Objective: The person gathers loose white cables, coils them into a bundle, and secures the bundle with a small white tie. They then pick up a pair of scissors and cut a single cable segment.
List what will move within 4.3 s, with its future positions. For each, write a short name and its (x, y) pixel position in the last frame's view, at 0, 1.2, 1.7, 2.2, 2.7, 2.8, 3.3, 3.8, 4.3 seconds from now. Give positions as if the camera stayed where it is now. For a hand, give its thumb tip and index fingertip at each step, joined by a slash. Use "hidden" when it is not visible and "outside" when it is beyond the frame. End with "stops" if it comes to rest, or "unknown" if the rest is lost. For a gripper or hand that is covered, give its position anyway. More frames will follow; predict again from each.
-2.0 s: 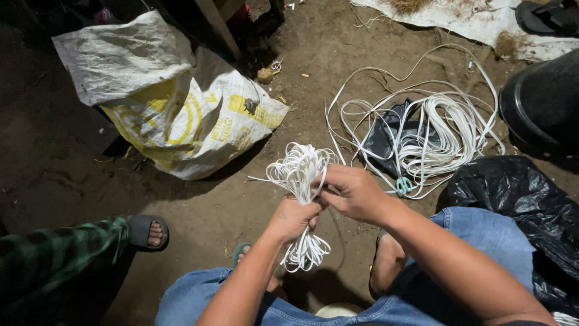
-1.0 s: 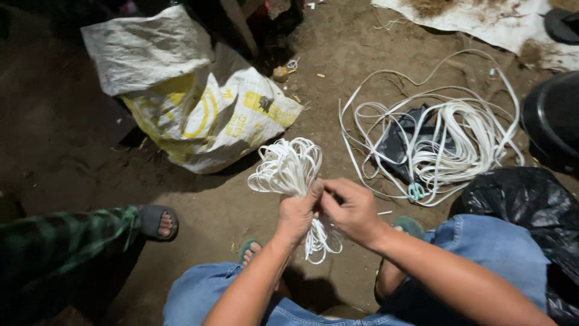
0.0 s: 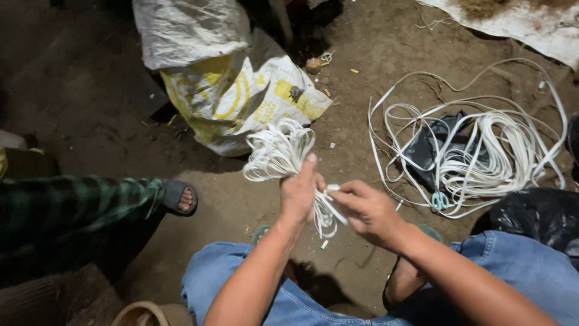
coiled white cable bundle: (299, 177) (322, 195) (319, 191) (325, 195) (316, 189) (314, 188) (321, 190) (320, 191) (342, 203)
left hand: (309, 158)/(314, 176) (343, 197)/(338, 205) (334, 186)/(335, 195) (345, 191)/(344, 200) (331, 178)/(331, 187) (326, 175)/(328, 184) (339, 181)/(341, 182) (335, 178)/(336, 193) (353, 219)/(357, 207)
right hand: (346, 209)/(331, 192) (376, 187)/(378, 179) (389, 171)/(393, 165) (356, 193)/(360, 185) (356, 211)/(333, 192) (355, 212)/(334, 191) (349, 200)/(347, 186) (348, 221)/(338, 193) (334, 208)/(335, 185)

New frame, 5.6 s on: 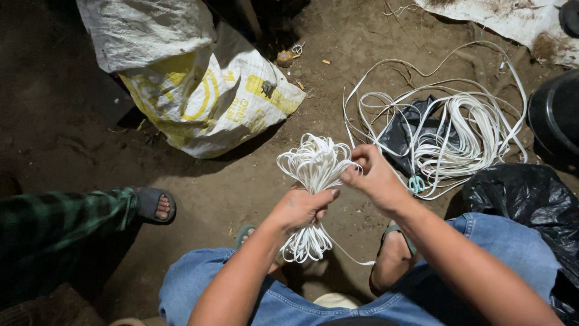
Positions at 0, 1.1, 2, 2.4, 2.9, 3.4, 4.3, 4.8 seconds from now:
coiled white cable bundle: (313, 192) (338, 195) (275, 165) (270, 166) (289, 175) (342, 238) (320, 193) (293, 173)
left hand: (335, 194)/(326, 209) (341, 211)/(340, 215) (290, 161)/(294, 173) (284, 164)/(291, 178) (301, 180)/(305, 186) (329, 248)/(337, 232) (307, 198)/(309, 165) (295, 180)/(292, 170)
right hand: (341, 178)/(343, 158) (328, 177)/(309, 179) (330, 201)/(329, 207) (338, 210)/(334, 202) (353, 195)/(353, 188) (351, 184)/(349, 181) (351, 166)/(349, 161) (333, 217)/(335, 215)

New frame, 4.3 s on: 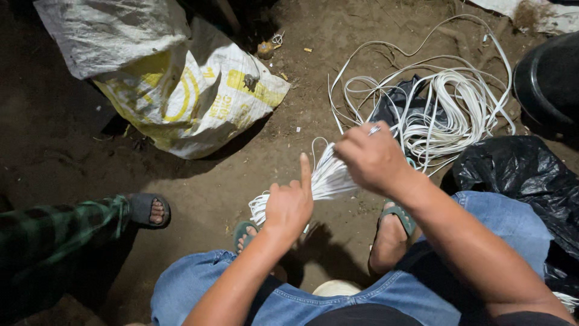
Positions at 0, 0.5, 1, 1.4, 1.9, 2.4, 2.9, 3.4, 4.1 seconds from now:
coiled white cable bundle: (312, 187) (284, 169) (284, 180) (307, 202) (335, 227) (317, 251) (300, 181) (298, 186) (344, 217)
left hand: (301, 192)/(300, 159) (287, 175)/(284, 165) (296, 186)/(297, 178) (320, 214)/(325, 199) (344, 244)/(347, 213) (337, 239)/(339, 234) (319, 189)/(313, 195) (314, 189)/(314, 191) (345, 230)/(347, 220)
right hand: (340, 158)/(337, 153) (325, 210)/(328, 208) (329, 190)/(326, 192) (335, 178)/(327, 169) (332, 172)/(326, 166) (319, 214)/(314, 208) (330, 205)/(323, 203) (344, 181)/(344, 178) (348, 173)/(321, 158)

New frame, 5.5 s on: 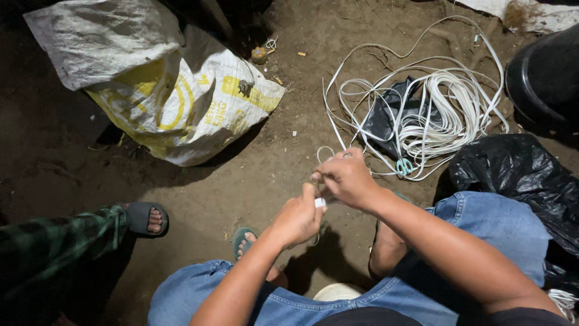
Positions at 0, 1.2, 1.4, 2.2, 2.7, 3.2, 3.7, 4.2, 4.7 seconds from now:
coiled white cable bundle: (321, 203) (321, 185) (337, 211) (333, 180) (329, 204) (322, 197) (310, 184) (310, 185) (306, 182)
left hand: (320, 208)/(312, 193) (313, 201)/(319, 188) (319, 216)/(328, 209) (320, 194)/(321, 177) (323, 199)/(329, 191) (322, 204)/(330, 189) (316, 191)/(318, 174) (318, 191)/(321, 177) (310, 187)/(308, 171)
right hand: (318, 179)/(317, 179) (336, 175)/(329, 173) (334, 190)/(330, 180) (351, 164)/(338, 155) (329, 186)/(342, 162) (326, 196)/(331, 181) (333, 183)/(328, 165) (329, 183)/(322, 170) (331, 180)/(329, 165)

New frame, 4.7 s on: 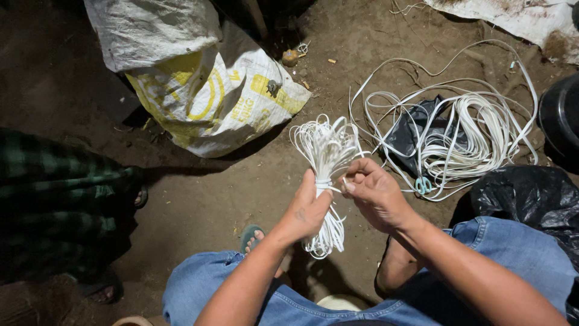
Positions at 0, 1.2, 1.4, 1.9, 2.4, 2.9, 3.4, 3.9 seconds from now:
left hand: (328, 191)/(327, 175) (331, 195)/(330, 180) (328, 192)/(329, 180) (325, 189)/(319, 169) (325, 191)/(328, 167) (323, 201)/(327, 162) (320, 199)/(322, 160) (319, 197)/(319, 160)
right hand: (350, 186)/(349, 171) (342, 186)/(333, 184) (343, 186)/(338, 188) (340, 189)/(337, 192) (340, 188)/(338, 193) (333, 198)/(333, 204) (337, 199)/(336, 204) (338, 201)/(338, 206)

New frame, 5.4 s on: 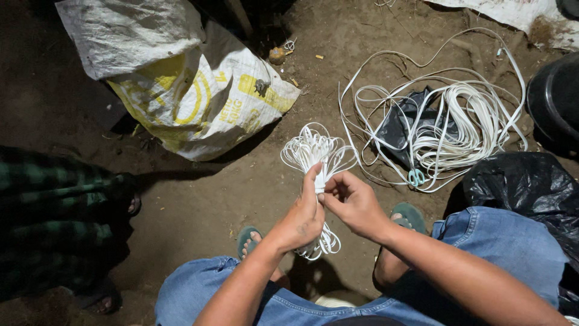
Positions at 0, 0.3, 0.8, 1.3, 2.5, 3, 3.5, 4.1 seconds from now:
coiled white cable bundle: (319, 188) (321, 192) (322, 196) (320, 197) (324, 214) (316, 202) (313, 178) (416, 136)
left hand: (316, 201)/(315, 163) (315, 207)/(313, 163) (317, 215)/(308, 163) (313, 216)/(303, 162) (335, 218)/(332, 199) (323, 203)/(328, 193) (313, 173)/(308, 153) (298, 172)/(288, 156)
right hand: (322, 198)/(327, 191) (322, 200)/(326, 182) (324, 201)/(316, 177) (321, 202)/(319, 188) (330, 195)/(329, 188) (347, 169)/(350, 143) (330, 184)/(319, 178) (415, 130)/(401, 132)

